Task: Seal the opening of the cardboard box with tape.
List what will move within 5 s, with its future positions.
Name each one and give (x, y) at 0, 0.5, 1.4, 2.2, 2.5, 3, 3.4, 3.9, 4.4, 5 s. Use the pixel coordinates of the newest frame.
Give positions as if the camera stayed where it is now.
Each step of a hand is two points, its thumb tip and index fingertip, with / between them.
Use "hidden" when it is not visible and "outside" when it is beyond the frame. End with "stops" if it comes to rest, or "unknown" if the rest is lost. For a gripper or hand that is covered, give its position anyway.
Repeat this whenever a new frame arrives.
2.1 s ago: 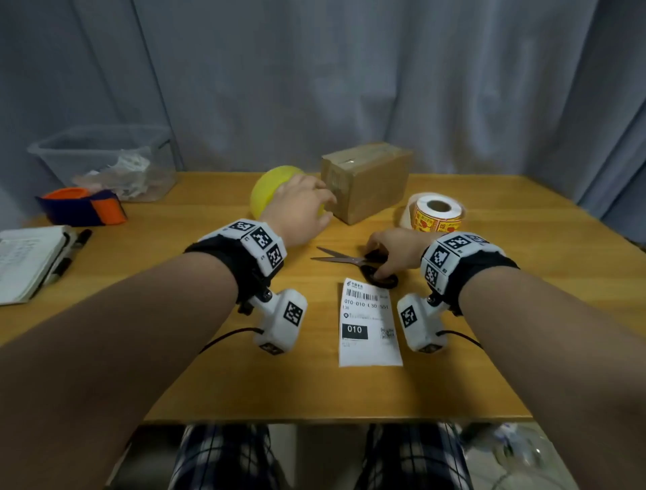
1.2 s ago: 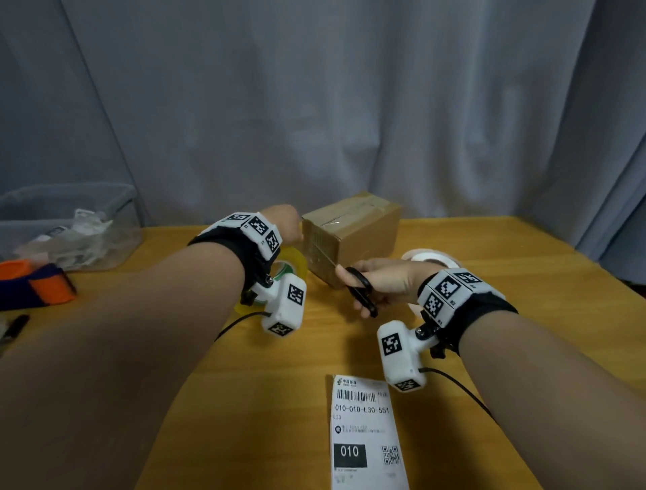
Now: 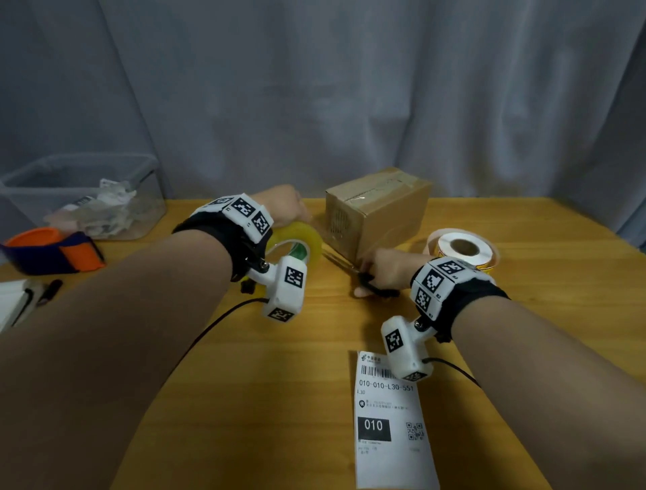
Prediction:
brown cardboard box: (378, 211) (378, 211) (378, 211) (378, 211) (378, 211) (378, 211) (374, 214) (386, 206) (380, 211) (328, 214)
yellowish packing tape roll: (293, 250) (265, 274) (265, 289) (268, 295) (270, 294) (259, 282) (271, 281) (252, 271) stops
left hand: (310, 214)/(302, 217) (295, 222)/(292, 222) (299, 223)/(295, 233) (300, 229)/(305, 214) (309, 237)/(299, 238) (283, 269)/(265, 243) (312, 231)/(289, 226) (370, 164)/(356, 197) (355, 200)/(354, 189) (356, 215)/(352, 204)
right hand: (351, 292)/(362, 280) (297, 224)/(309, 236) (306, 235)/(315, 213) (301, 228)/(316, 232) (307, 238)/(326, 251) (363, 225)/(367, 226) (367, 209)/(370, 182) (370, 213)/(373, 192) (350, 220)/(370, 204) (368, 219)/(348, 198)

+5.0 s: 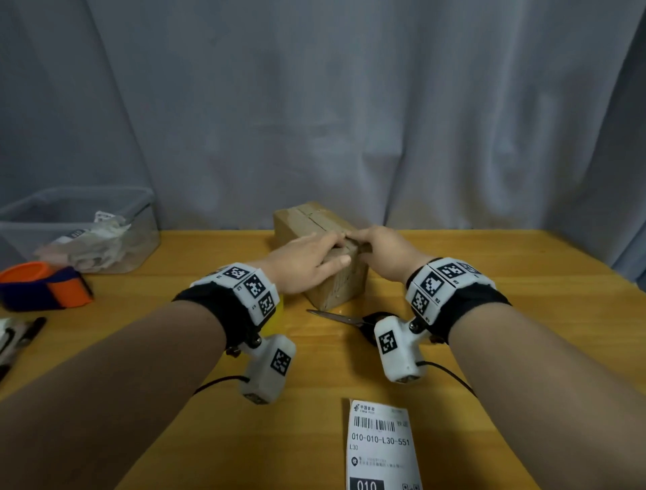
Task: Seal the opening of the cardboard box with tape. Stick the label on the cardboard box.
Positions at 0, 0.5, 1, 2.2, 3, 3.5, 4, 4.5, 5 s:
brown cardboard box: (320, 253) (322, 253) (337, 258) (351, 260) (344, 264) stops
roll of fragile stickers: (457, 302) (457, 302) (457, 302) (457, 302) (459, 309) (457, 300) (470, 305) stops
yellow and red fragile sticker: hidden hidden hidden hidden hidden hidden (457, 307) (456, 321) (448, 312)
left hand: (347, 255)/(345, 242) (315, 223)/(320, 212) (323, 242)/(315, 224) (318, 234)/(312, 253) (400, 260)/(400, 257) (401, 281)/(402, 279) (447, 310)/(448, 299) (472, 325)/(449, 312) (450, 311)/(444, 313)
right hand: (360, 256)/(340, 235) (309, 256)/(352, 258) (368, 259)/(372, 227) (393, 241)/(406, 226) (422, 285)/(443, 303) (432, 307)/(425, 300) (477, 318)/(468, 318) (459, 334)/(458, 326) (455, 331)/(451, 319)

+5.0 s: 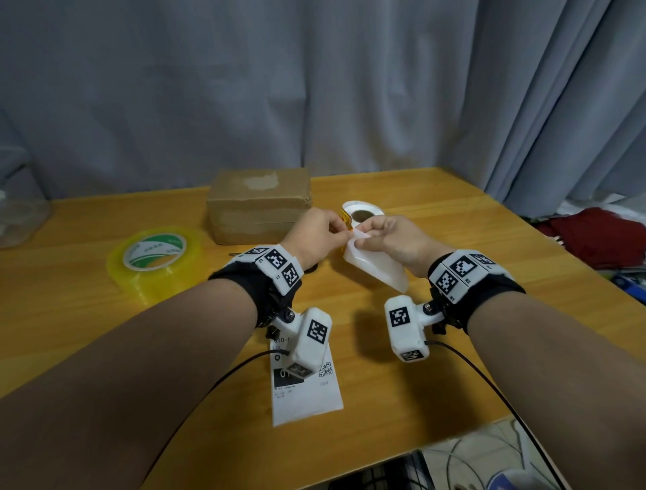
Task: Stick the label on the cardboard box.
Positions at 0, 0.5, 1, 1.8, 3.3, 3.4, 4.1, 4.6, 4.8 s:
brown cardboard box: (259, 206) (259, 206) (259, 206) (259, 206) (259, 206) (259, 206) (259, 206) (261, 190) (259, 200)
roll of fragile stickers: (362, 221) (362, 223) (352, 230) stops
yellow and red fragile sticker: (349, 230) (333, 235) (306, 200) (240, 159) (243, 183) (243, 183) (248, 183) (246, 204) (245, 219)
left hand: (351, 229)/(347, 233) (323, 227)/(322, 233) (304, 199)/(299, 202) (235, 152)/(236, 165) (228, 169)/(210, 154) (234, 163)/(236, 155) (237, 178)/(211, 168) (230, 201)/(220, 156) (233, 205)/(223, 169)
right hand: (355, 244)/(351, 235) (366, 244)/(365, 239) (316, 180)/(328, 213) (260, 153)/(265, 151) (248, 190)/(247, 178) (251, 189)/(247, 179) (267, 179)/(272, 169) (296, 198)/(298, 152) (295, 204)/(290, 168)

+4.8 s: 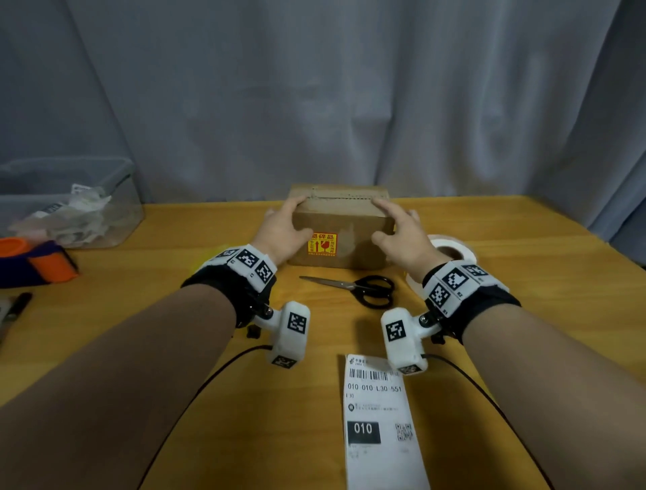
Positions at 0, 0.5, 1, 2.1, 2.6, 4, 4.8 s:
brown cardboard box: (339, 226) (336, 252) stops
yellow and red fragile sticker: (322, 245) (316, 271) stops
white shipping label: (381, 424) (381, 424) (381, 424) (372, 242) (340, 258) (348, 220) (369, 196)
white label backing paper: hidden hidden hidden hidden hidden (341, 280) (325, 236)
left hand: (311, 228)/(304, 191) (311, 252)/(285, 213) (378, 341)/(349, 335) (330, 199)/(329, 210) (340, 196)/(352, 202) (312, 203)/(319, 211) (293, 214)/(295, 223)
right hand: (374, 233)/(373, 195) (383, 259)/(382, 211) (401, 284)/(400, 242) (359, 194)/(367, 175) (344, 211)/(337, 189) (376, 182)/(371, 194) (413, 183)/(403, 191)

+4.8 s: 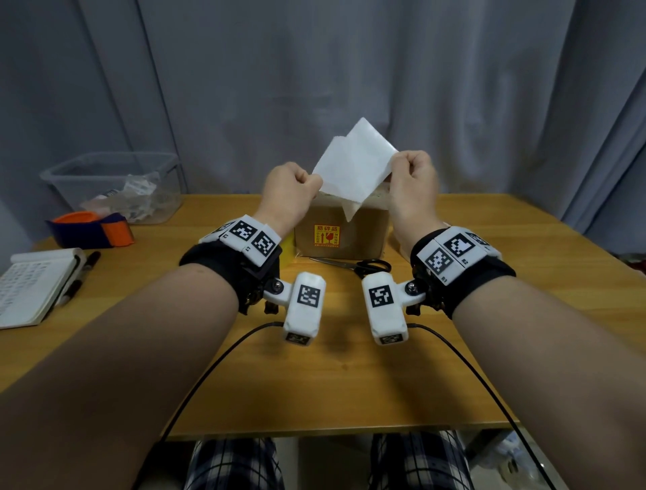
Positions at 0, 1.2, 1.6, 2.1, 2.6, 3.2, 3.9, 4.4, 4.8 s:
white shipping label: (365, 160) (400, 176) (412, 184) (410, 161) (343, 166) (342, 168) (341, 188) stops
white label backing paper: (336, 180) (324, 195) (334, 220) (313, 275) (311, 248) stops
left hand: (312, 178)/(313, 187) (280, 202)/(279, 211) (296, 230)/(291, 244) (299, 272)/(293, 280) (329, 142)/(334, 182) (326, 178)/(328, 167) (327, 181)/(315, 183) (327, 185)/(317, 191) (327, 189)/(320, 191)
right hand: (397, 156)/(390, 160) (447, 171)/(439, 171) (463, 171)/(456, 173) (437, 158)/(431, 162) (358, 162)/(360, 163) (371, 163)/(367, 159) (363, 181)/(366, 185) (370, 183)/(366, 189) (369, 177)/(371, 177)

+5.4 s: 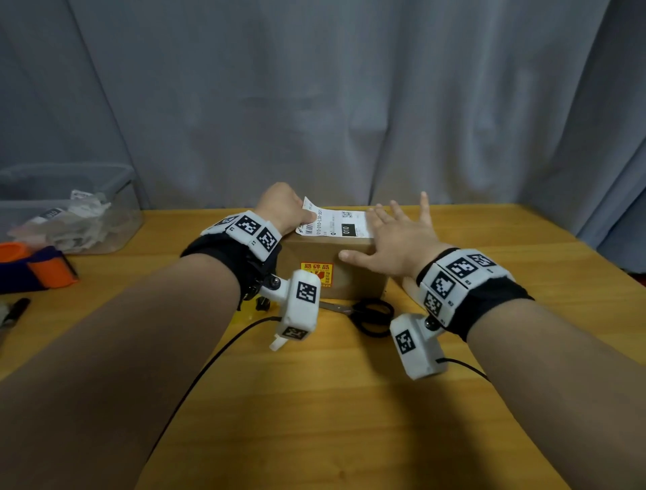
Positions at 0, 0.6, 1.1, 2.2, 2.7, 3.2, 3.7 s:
brown cardboard box: (333, 257) (333, 257) (333, 257) (333, 257) (333, 257) (330, 247) (325, 227)
yellow and red fragile sticker: (316, 274) (316, 274) (316, 274) (316, 274) (316, 274) (317, 264) (312, 243)
white shipping label: (333, 221) (331, 222) (335, 223) (335, 223) (335, 223) (327, 215) (326, 197)
left hand: (315, 215)/(301, 219) (315, 214)/(302, 216) (325, 187)/(329, 177) (345, 277)/(334, 206) (338, 270)/(328, 212) (322, 242)/(300, 206) (327, 231)/(313, 184)
right hand: (338, 252)/(365, 207) (334, 261)/(354, 207) (348, 278)/(357, 206) (336, 274)/(339, 207) (332, 268)/(343, 209) (338, 250)/(355, 201) (336, 241)/(337, 184)

